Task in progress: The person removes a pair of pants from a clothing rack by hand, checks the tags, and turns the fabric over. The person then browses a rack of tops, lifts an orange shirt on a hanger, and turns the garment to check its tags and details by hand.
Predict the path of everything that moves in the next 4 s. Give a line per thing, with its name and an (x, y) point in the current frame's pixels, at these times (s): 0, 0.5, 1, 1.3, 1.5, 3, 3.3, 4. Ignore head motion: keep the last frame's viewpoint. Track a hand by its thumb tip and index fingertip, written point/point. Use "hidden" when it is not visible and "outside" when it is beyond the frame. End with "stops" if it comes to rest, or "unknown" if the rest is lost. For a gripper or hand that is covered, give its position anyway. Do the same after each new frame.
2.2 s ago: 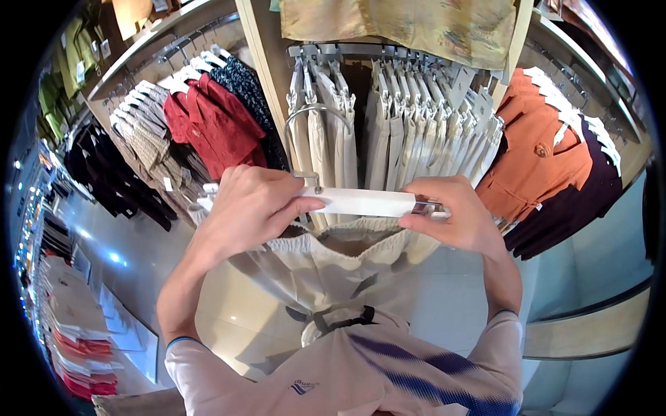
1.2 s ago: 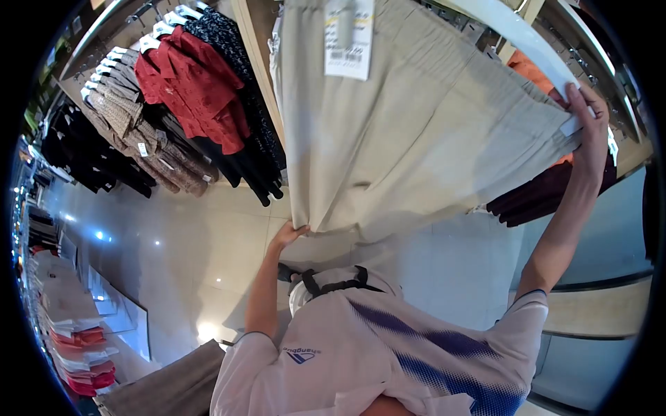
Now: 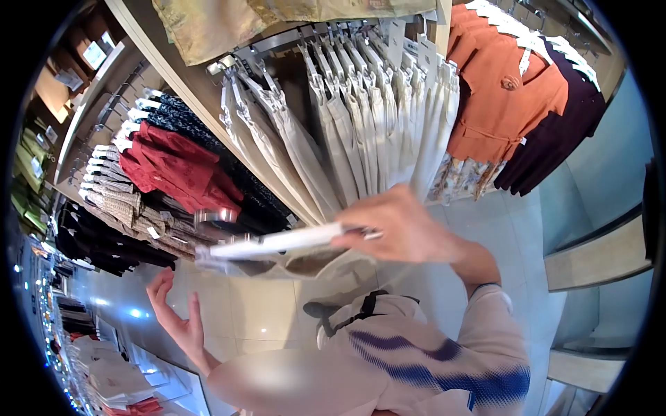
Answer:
beige pants with price tag on white clip hanger: (302, 268) (276, 287) (223, 279) (211, 263) (201, 260) (197, 242) (155, 257) (220, 270)
cream pleated pants on BOKESI hanger: (335, 146) (335, 146) (321, 132) (327, 125) (327, 122) (292, 275) (228, 289) (195, 284)
left hand: (189, 288)/(168, 277) (245, 298)/(241, 291) (192, 283)/(192, 290) (184, 275)/(183, 281) (179, 265)/(178, 273) (153, 214)/(154, 223) (144, 215)/(149, 220) (149, 219)/(159, 213)
right hand: (340, 244)/(339, 228) (289, 262)/(283, 245) (295, 72)/(309, 61) (305, 68)/(312, 62) (307, 63)/(317, 59) (280, 191)/(269, 178) (203, 215)/(195, 202) (165, 212)/(158, 203)

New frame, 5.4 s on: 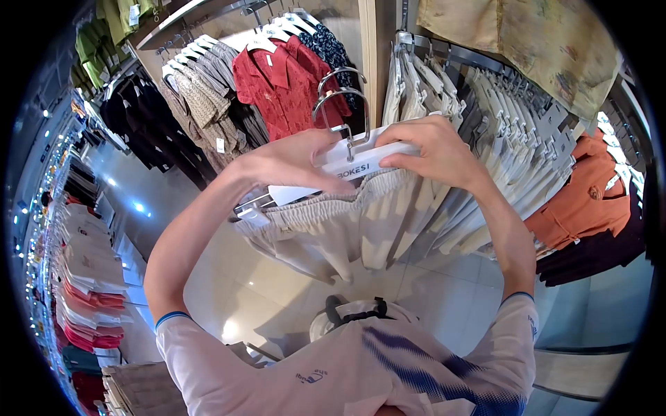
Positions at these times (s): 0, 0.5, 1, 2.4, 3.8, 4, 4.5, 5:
beige pants with price tag on white clip hanger: (411, 213) (411, 220) (304, 267) (325, 283) (252, 291) (254, 298) (233, 282) (379, 219)
cream pleated pants on BOKESI hanger: (333, 229) (334, 227) (362, 227) (292, 195) (260, 227) (271, 231) (269, 228) (325, 246)
left hand: (345, 192)/(346, 157) (340, 187)/(343, 153) (304, 184)/(312, 148) (130, 109)/(151, 81) (40, 181)/(41, 155) (63, 189)/(61, 160) (93, 205)/(92, 174) (248, 241)/(251, 219)
right hand: (390, 163)/(386, 144) (388, 162)/(384, 141) (427, 185)/(421, 152) (423, 210)/(430, 162) (404, 264)/(401, 260) (407, 261)/(406, 262) (407, 262)/(414, 264) (430, 222)/(438, 195)

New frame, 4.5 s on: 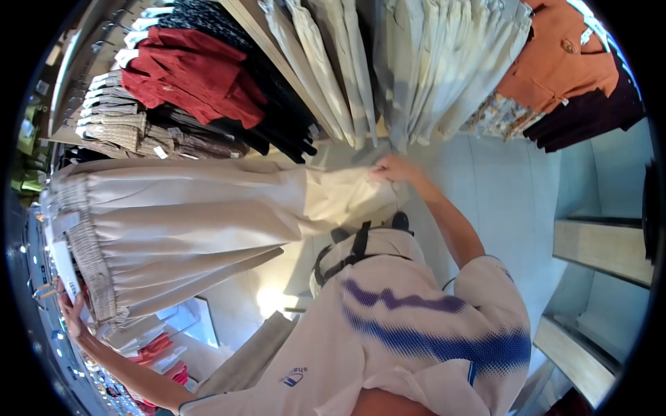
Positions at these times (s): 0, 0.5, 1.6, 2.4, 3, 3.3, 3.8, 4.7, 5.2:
beige pants with price tag on white clip hanger: (213, 276) (270, 161) (238, 172) (236, 184) (256, 200) (267, 207) (276, 201) (255, 221) (261, 220)
cream pleated pants on BOKESI hanger: (198, 218) (250, 208) (321, 230) (454, 168) (415, 82) (384, 48) (382, 40) (382, 33) (382, 33)
left hand: (78, 295)/(65, 273) (166, 254)/(159, 232) (180, 208)/(192, 201) (197, 183)/(205, 176) (218, 206)/(220, 198) (232, 225)/(240, 220) (237, 230)/(245, 225) (192, 207)/(210, 160) (209, 190)/(231, 180)
right hand: (372, 176)/(382, 174) (312, 142)/(299, 103) (399, 174)/(400, 158) (507, 161)/(500, 135) (434, 0)/outside outside outside (340, 117)/(336, 83) (338, 142)/(329, 97)

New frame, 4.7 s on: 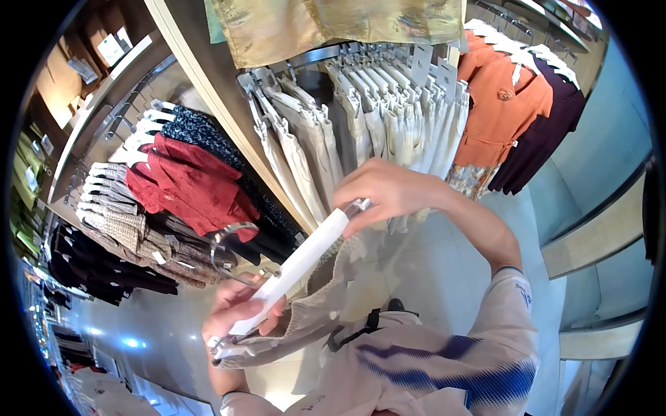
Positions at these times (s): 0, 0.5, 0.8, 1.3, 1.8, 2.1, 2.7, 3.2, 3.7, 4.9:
beige pants with price tag on white clip hanger: (307, 312) (307, 312) (296, 302) (349, 187) (376, 192) (330, 265) (294, 286) (292, 288) (292, 290) (306, 303)
left hand: (253, 307)/(266, 273) (265, 294)/(282, 287) (185, 247)/(223, 235) (318, 290)/(317, 284) (301, 309)/(302, 309) (285, 306)/(288, 300) (273, 281)/(288, 275) (267, 280)/(279, 275) (313, 292)/(307, 280) (261, 288)/(276, 283)
right hand: (352, 238)/(344, 213) (352, 253)/(342, 225) (353, 246)/(361, 223) (448, 107)/(450, 83) (510, 100)/(510, 85) (404, 235)/(405, 226) (334, 282)/(322, 266) (317, 297)/(307, 278) (309, 272)/(322, 286) (339, 272)/(357, 290)

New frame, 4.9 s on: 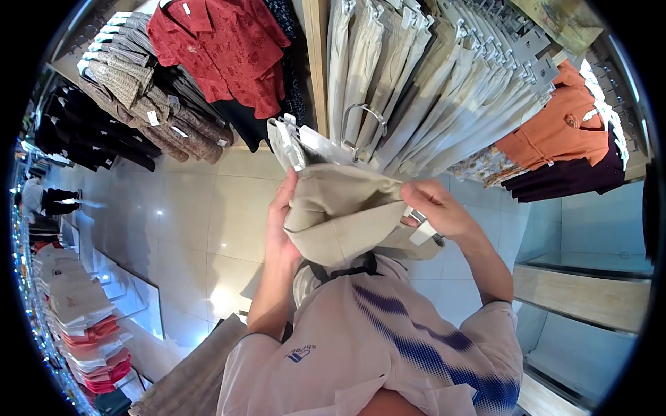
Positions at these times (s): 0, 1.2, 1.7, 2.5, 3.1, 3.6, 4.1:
beige pants with price tag on white clip hanger: (343, 208) (286, 165) (380, 153) (307, 173) (336, 183) (350, 215) (355, 212)
left hand: (287, 170)/(309, 169) (324, 210)/(344, 229) (259, 231)/(273, 224) (293, 192)/(283, 170) (332, 227)/(344, 221) (332, 216)/(340, 204) (353, 245)/(358, 223)
right hand: (404, 184)/(410, 214) (409, 136)/(396, 129) (521, 136)/(508, 129) (376, 164)/(361, 169) (360, 183)/(351, 169) (367, 216)/(359, 202) (370, 214)/(361, 202)

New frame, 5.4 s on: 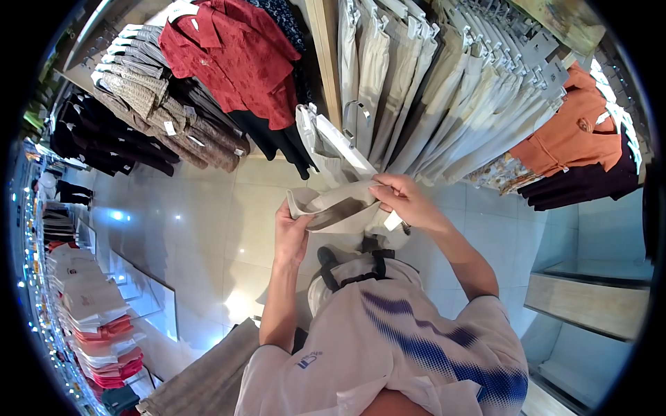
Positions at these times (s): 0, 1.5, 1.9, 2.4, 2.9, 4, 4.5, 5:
beige pants with price tag on white clip hanger: (343, 203) (331, 224) (336, 223) (328, 233) (311, 226) (380, 197) (473, 191) (401, 134)
left hand: (315, 207)/(312, 193) (293, 194)/(311, 198) (276, 206)/(296, 208) (278, 205)/(292, 204) (241, 199)/(250, 193) (246, 233)/(244, 226) (257, 272)/(254, 269) (412, 172)/(411, 147)
right hand: (371, 187)/(371, 196) (368, 199)/(370, 210) (380, 196)/(373, 211) (369, 226)/(370, 229) (356, 231)/(360, 225) (445, 207)/(429, 199) (564, 210)/(536, 184) (451, 246)/(434, 229)

